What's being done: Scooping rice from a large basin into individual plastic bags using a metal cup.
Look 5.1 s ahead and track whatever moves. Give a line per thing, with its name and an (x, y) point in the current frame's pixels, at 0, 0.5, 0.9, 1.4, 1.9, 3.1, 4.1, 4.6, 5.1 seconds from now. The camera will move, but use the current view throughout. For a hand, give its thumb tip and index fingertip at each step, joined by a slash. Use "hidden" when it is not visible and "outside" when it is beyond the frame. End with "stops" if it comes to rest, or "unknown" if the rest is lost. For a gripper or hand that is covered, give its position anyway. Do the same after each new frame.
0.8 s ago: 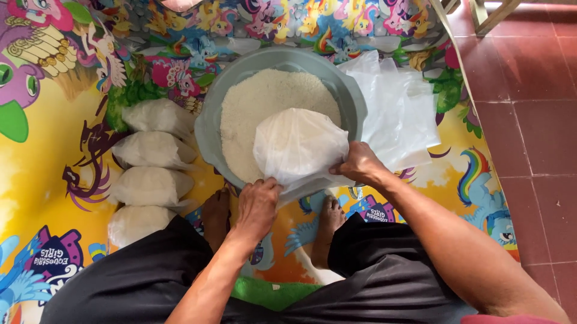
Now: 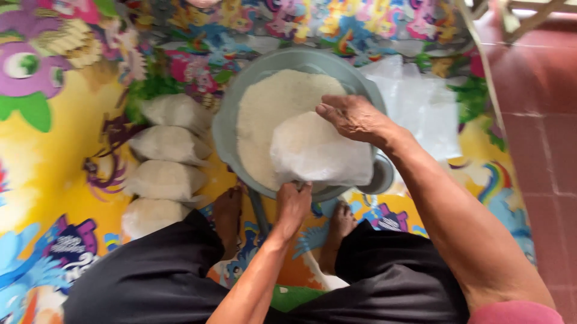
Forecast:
white plastic bag of rice: (319, 151) (321, 158) (315, 157) (296, 110) (272, 70) (53, 207) (154, 253) (145, 260) (155, 242)
left hand: (309, 185)/(307, 194) (306, 187)/(306, 174) (281, 173)/(291, 167) (264, 102)/(279, 111) (231, 31)/(269, 25) (2, 230)/(25, 208) (122, 265)/(140, 252) (131, 267)/(148, 259) (153, 238)/(165, 239)
right hand: (320, 106)/(318, 106) (302, 120)/(303, 131) (328, 110)/(319, 113) (328, 72)/(309, 101) (310, 39)/(305, 21) (397, 65)/(388, 51) (405, 116)/(403, 105) unknown

